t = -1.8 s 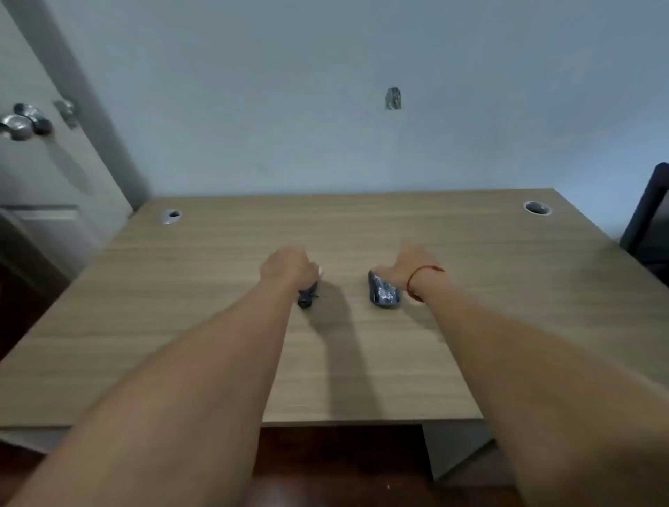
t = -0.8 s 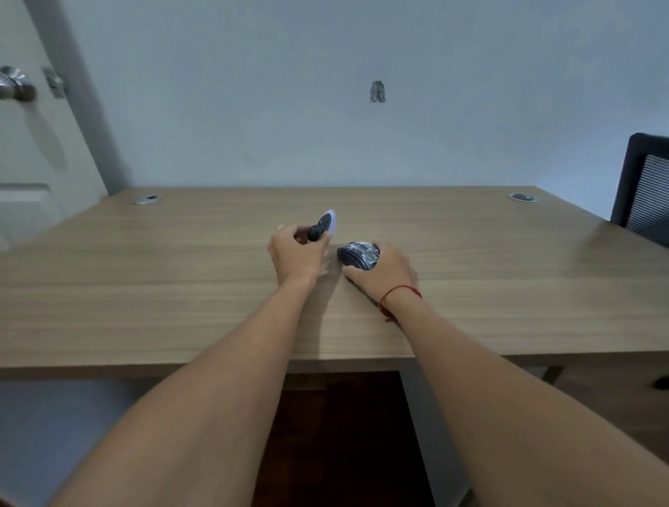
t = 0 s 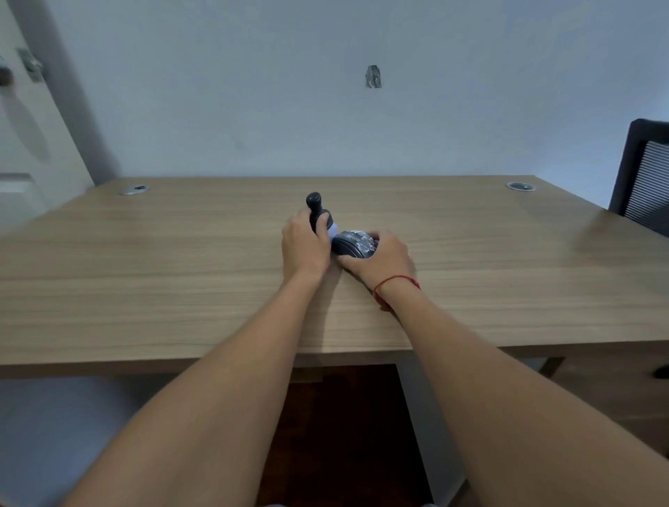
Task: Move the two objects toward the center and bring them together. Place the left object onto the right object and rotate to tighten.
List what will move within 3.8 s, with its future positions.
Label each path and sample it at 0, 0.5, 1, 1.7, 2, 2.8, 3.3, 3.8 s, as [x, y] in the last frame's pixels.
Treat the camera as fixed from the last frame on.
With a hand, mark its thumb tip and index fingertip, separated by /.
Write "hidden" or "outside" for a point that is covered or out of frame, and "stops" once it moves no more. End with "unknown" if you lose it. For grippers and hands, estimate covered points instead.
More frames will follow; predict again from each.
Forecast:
black-handled brush with white bristles: [322, 218] [327, 215] [329, 221] [319, 227] [344, 223] [333, 222] [328, 225] [325, 222]
left hand: [320, 212]/[317, 220] [326, 209]/[325, 218] [327, 213]/[327, 220] [318, 220]/[310, 233] [342, 217]/[334, 230] [333, 218]/[328, 223] [332, 219]/[325, 240] [329, 214]/[323, 233]
right hand: [336, 257]/[361, 240] [343, 255]/[358, 246] [338, 255]/[351, 246] [338, 255]/[348, 246] [338, 255]/[353, 255] [335, 261]/[348, 250] stops

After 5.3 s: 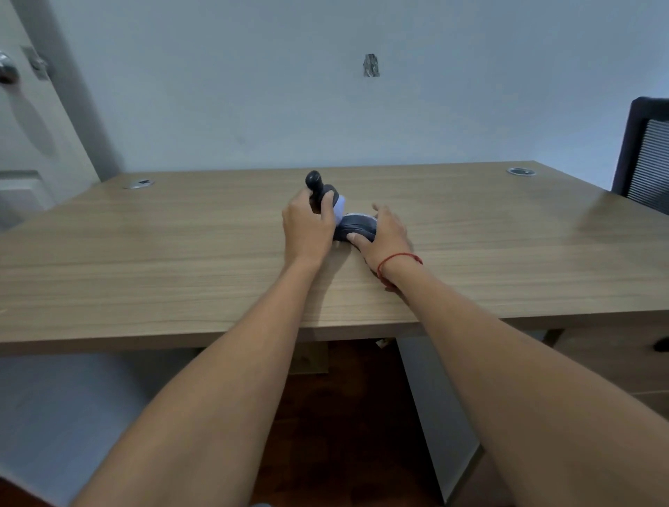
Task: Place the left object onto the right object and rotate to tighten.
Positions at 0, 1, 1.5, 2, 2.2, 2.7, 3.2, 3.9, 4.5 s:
black-handled brush with white bristles: [325, 198] [317, 199] [318, 210] [330, 205] [325, 206] [335, 202] [332, 205] [343, 204] [341, 201]
left hand: [326, 195]/[324, 207] [318, 196]/[316, 203] [322, 208]/[318, 214] [333, 204]/[327, 215] [326, 202]/[323, 212] [334, 198]/[331, 211] [334, 200]/[330, 212] [341, 198]/[338, 210] [341, 197]/[335, 212]
right hand: [349, 234]/[375, 205] [350, 239]/[360, 211] [343, 225]/[383, 207] [355, 215]/[385, 215] [358, 213]/[380, 217] [366, 213]/[386, 207] [345, 230]/[362, 222] [341, 232]/[368, 221] [334, 235]/[364, 222]

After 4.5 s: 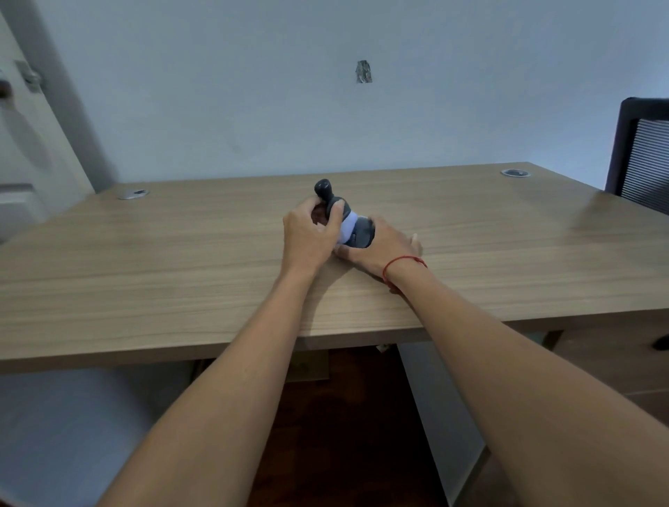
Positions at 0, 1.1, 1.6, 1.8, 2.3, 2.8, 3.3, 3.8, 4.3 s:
black-handled brush with white bristles: [337, 207] [322, 214] [323, 210] [327, 212] [318, 220] [319, 214] [317, 209] [319, 206] [324, 214]
left hand: [337, 203]/[331, 218] [330, 208]/[323, 224] [326, 204]/[322, 218] [331, 208]/[324, 221] [322, 217]/[315, 228] [321, 210]/[316, 223] [319, 200]/[317, 214] [321, 199]/[320, 214] [327, 208]/[322, 225]
right hand: [331, 242]/[360, 228] [336, 241]/[359, 231] [338, 245]/[358, 238] [338, 245]/[357, 238] [340, 241]/[362, 239] [343, 245]/[358, 230] [346, 243]/[360, 225] [344, 240]/[358, 219] [367, 247]/[359, 219]

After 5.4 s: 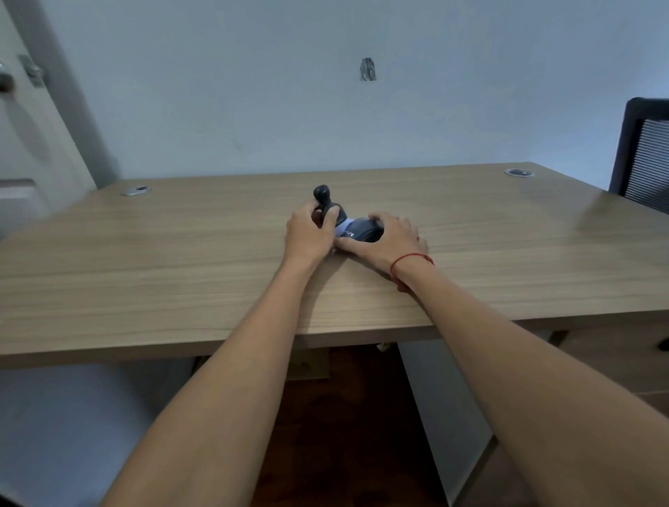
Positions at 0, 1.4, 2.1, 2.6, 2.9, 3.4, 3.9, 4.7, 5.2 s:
black-handled brush with white bristles: [331, 212] [335, 206] [340, 207] [342, 212] [346, 211] [360, 209] [355, 209] [345, 209] [314, 218]
left hand: [335, 208]/[333, 213] [335, 201]/[334, 212] [340, 202]/[340, 204] [348, 208]/[346, 207] [346, 206]/[344, 205] [365, 206]/[365, 203] [358, 208]/[359, 207] [349, 206]/[346, 213] [315, 210]/[312, 222]
right hand: [336, 238]/[369, 216] [339, 245]/[374, 212] [338, 250]/[366, 212] [338, 253]/[366, 209] [339, 255]/[364, 210] [337, 252]/[355, 219] [337, 253]/[371, 206] [337, 255]/[372, 208] [347, 241]/[355, 225]

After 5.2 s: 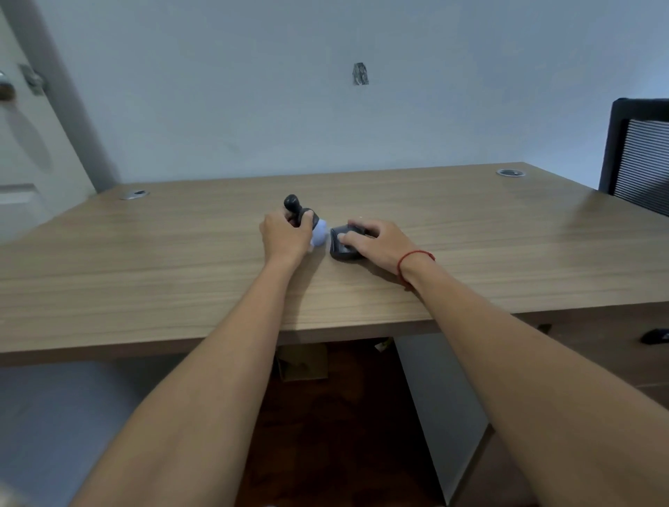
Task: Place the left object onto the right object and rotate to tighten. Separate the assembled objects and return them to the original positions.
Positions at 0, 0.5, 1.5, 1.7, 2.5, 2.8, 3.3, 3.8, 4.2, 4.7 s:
black-handled brush with white bristles: [306, 220] [317, 225] [316, 220] [319, 216] [351, 210] [355, 221] [358, 223] [362, 214] [359, 212] [339, 213]
left hand: [307, 211]/[305, 223] [319, 216]/[317, 227] [323, 209]/[317, 227] [326, 209]/[319, 225] [356, 209]/[358, 203] [361, 221]/[363, 215] [365, 222]/[363, 215] [371, 214]/[371, 202] [365, 211]/[367, 203] [344, 205]/[333, 222]
right hand: [339, 241]/[347, 226] [340, 229]/[349, 218] [336, 238]/[363, 211] [333, 241]/[361, 210] [329, 259]/[362, 216] [330, 258]/[357, 218] [339, 271]/[350, 235] [334, 260]/[350, 226] [335, 262]/[374, 210] [340, 260]/[379, 215]

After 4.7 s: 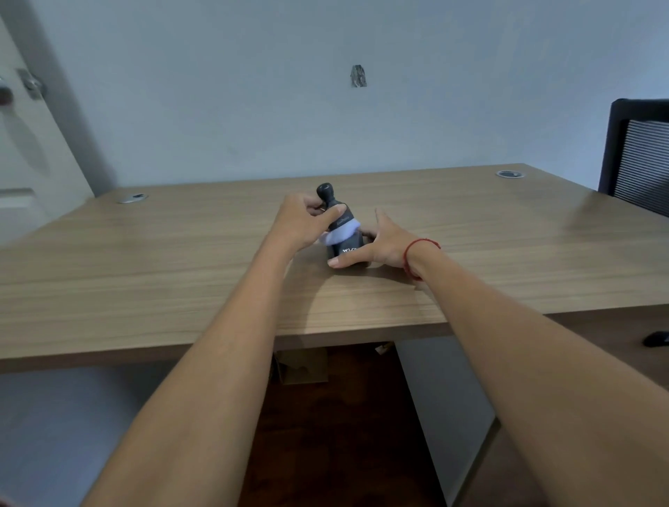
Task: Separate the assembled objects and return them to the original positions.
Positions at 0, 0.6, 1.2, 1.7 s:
black-handled brush with white bristles: [337, 215] [306, 219] [315, 231] [318, 230]
dark computer mouse: [347, 248] [351, 242] [353, 224] [352, 226]
left hand: [341, 208]/[330, 225] [314, 218]/[308, 224] [336, 244]/[320, 234] [338, 247]/[315, 222]
right hand: [337, 262]/[377, 217] [330, 263]/[361, 222] [336, 241]/[355, 219] [339, 244]/[370, 216]

